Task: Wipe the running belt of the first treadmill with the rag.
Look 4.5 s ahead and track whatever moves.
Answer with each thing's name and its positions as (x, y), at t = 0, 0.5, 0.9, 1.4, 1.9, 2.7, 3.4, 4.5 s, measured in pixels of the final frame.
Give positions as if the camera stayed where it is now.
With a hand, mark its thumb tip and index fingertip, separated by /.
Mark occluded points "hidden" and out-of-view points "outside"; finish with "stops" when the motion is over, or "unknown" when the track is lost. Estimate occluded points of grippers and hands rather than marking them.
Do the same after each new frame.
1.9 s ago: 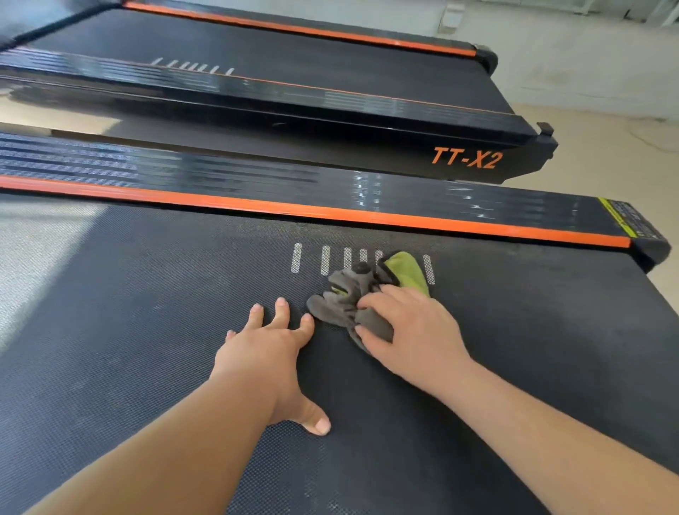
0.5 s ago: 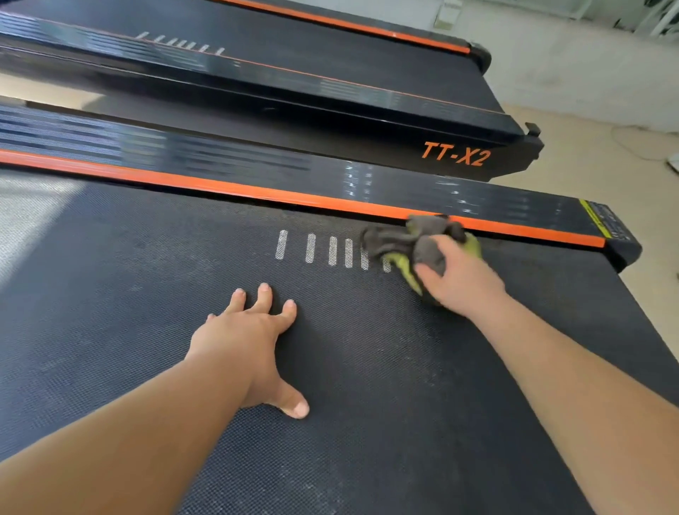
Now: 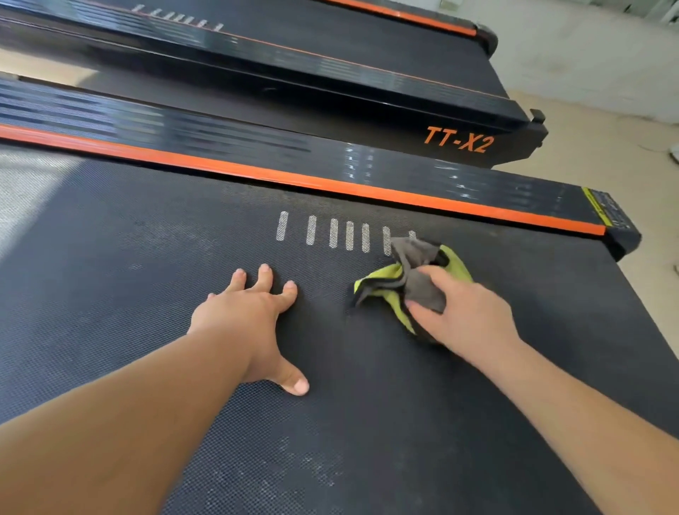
grey and green rag: (416, 282) (399, 290) (359, 331) (403, 357) (461, 335) (394, 406) (371, 467) outside
left hand: (310, 389)/(297, 273) (308, 390)/(297, 274) (310, 390)/(297, 273) (314, 383)/(285, 287) outside/(305, 386) outside/(304, 389) outside/(302, 387) outside/(270, 464)
right hand: (407, 297)/(414, 270) (401, 309)/(405, 285) (351, 393)/(351, 359) (365, 410)/(383, 388) (452, 353)/(466, 342) (361, 471)/(375, 425) outside/(375, 473) outside

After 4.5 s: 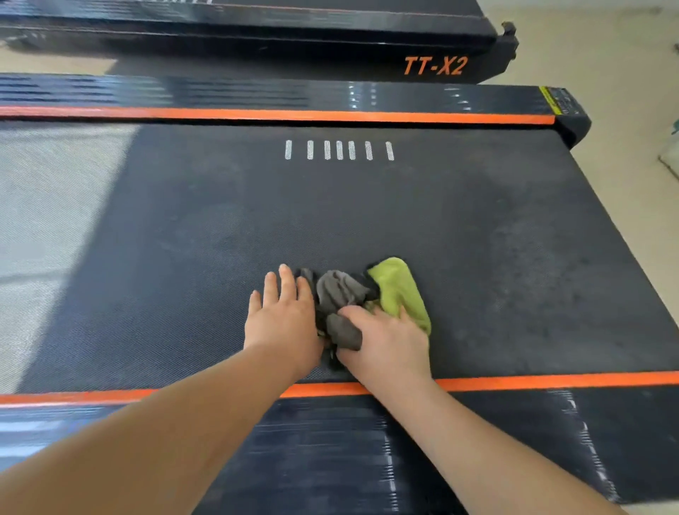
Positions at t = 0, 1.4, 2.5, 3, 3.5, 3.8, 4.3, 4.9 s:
grey and green rag: (363, 299) (381, 313) (383, 312) (375, 322) (395, 304) (404, 289) (414, 297) (409, 310)
left hand: (326, 333)/(300, 271) (344, 372)/(299, 290) stops
right hand: (342, 360)/(344, 326) (371, 322)/(375, 283) (391, 330)/(402, 318) (367, 324)/(385, 330) (409, 281)/(413, 263) (395, 349)/(406, 293) (430, 302)/(421, 281) (404, 329)/(409, 294)

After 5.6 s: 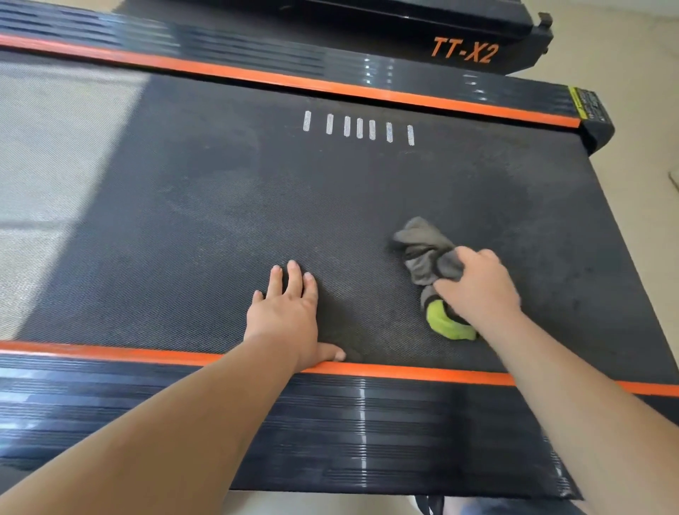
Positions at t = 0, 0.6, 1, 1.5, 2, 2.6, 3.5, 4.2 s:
grey and green rag: (437, 276) (475, 268) (357, 302) (329, 293) (342, 294) (342, 293) (414, 295) (414, 252)
left hand: (347, 350)/(308, 267) (347, 351)/(309, 266) (347, 348)/(310, 266) (342, 342)/(312, 266) (342, 342)/(315, 266) (350, 350)/(311, 267) (388, 332)/(366, 271) (443, 277)/(410, 245)
right hand: (438, 282)/(451, 269) (466, 274)/(485, 265) (354, 309)/(365, 291) (323, 324)/(334, 308) (326, 324)/(335, 304) (337, 325)/(345, 296) (395, 284)/(407, 273) (457, 246)/(459, 241)

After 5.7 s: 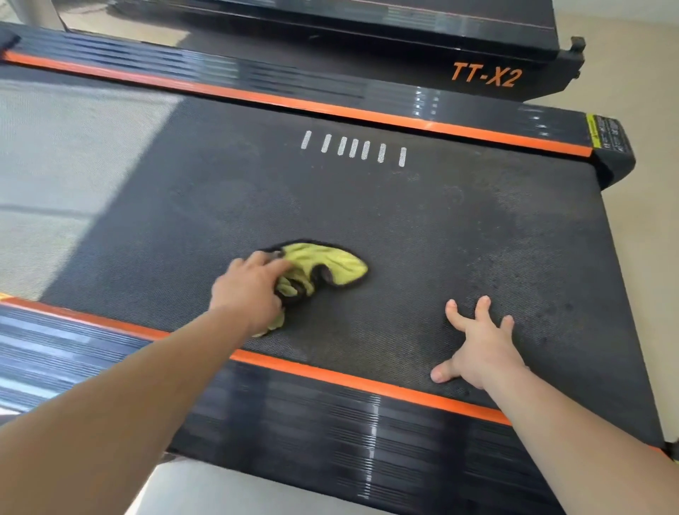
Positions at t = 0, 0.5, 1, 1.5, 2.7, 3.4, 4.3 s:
grey and green rag: (299, 276) (328, 279) (324, 286) (339, 297) (308, 285) (256, 249) (393, 300)
left hand: (276, 296)/(291, 260) (297, 301)/(313, 266) (292, 305)/(308, 269) (307, 315)/(327, 280) (285, 304)/(290, 267) (248, 276)/(236, 253) (365, 338)/(378, 302)

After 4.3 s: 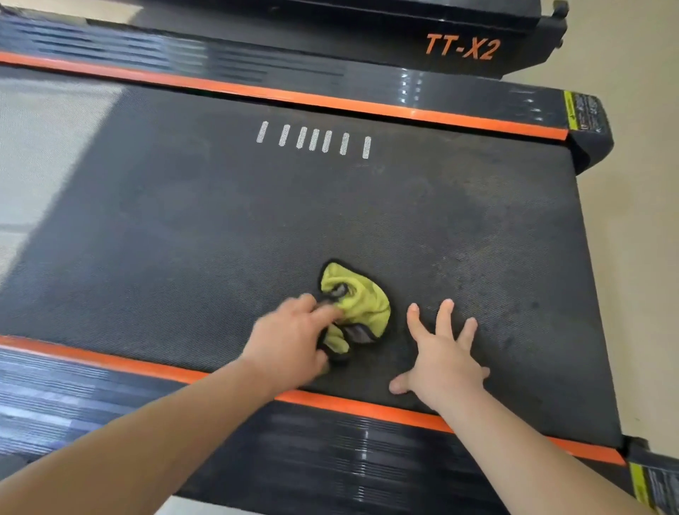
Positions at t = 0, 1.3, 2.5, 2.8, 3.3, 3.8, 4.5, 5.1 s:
grey and green rag: (350, 310) (363, 323) (346, 286) (413, 327) (416, 341) (425, 345) (390, 305) (410, 269)
left hand: (321, 352)/(336, 312) (369, 369)/(378, 343) (377, 337)/(354, 307) (395, 361)/(399, 321) (399, 373)/(398, 337) (410, 383)/(408, 343) (382, 315)/(391, 279) (400, 287)/(414, 252)
right hand: (391, 383)/(413, 300) (412, 395)/(432, 332) (455, 388)/(466, 317) (460, 385)/(466, 318) (456, 388)/(465, 318) (455, 388)/(466, 317) (455, 296)/(462, 255) (454, 295)/(451, 242)

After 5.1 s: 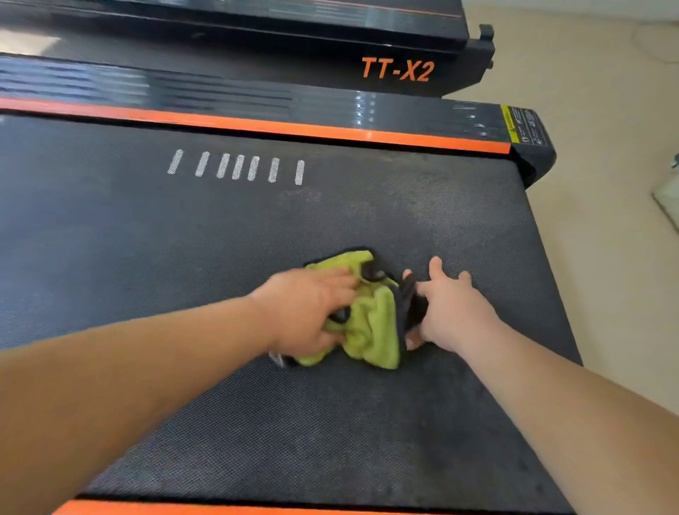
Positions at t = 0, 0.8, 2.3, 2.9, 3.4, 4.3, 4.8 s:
grey and green rag: (355, 310) (375, 334) (209, 357) (116, 337) (161, 326) (312, 397) (337, 352)
left hand: (344, 335)/(359, 288) (355, 368)/(379, 329) (198, 388)/(180, 375) (140, 365)/(109, 353) (147, 366)/(137, 322) (314, 465)/(322, 361) (334, 368)/(378, 332)
right hand: (411, 336)/(403, 272) (437, 319)/(409, 291) (360, 379)/(364, 305) (357, 440)/(352, 335) (357, 441)/(353, 335) (354, 446)/(357, 348) (443, 322)/(438, 257)

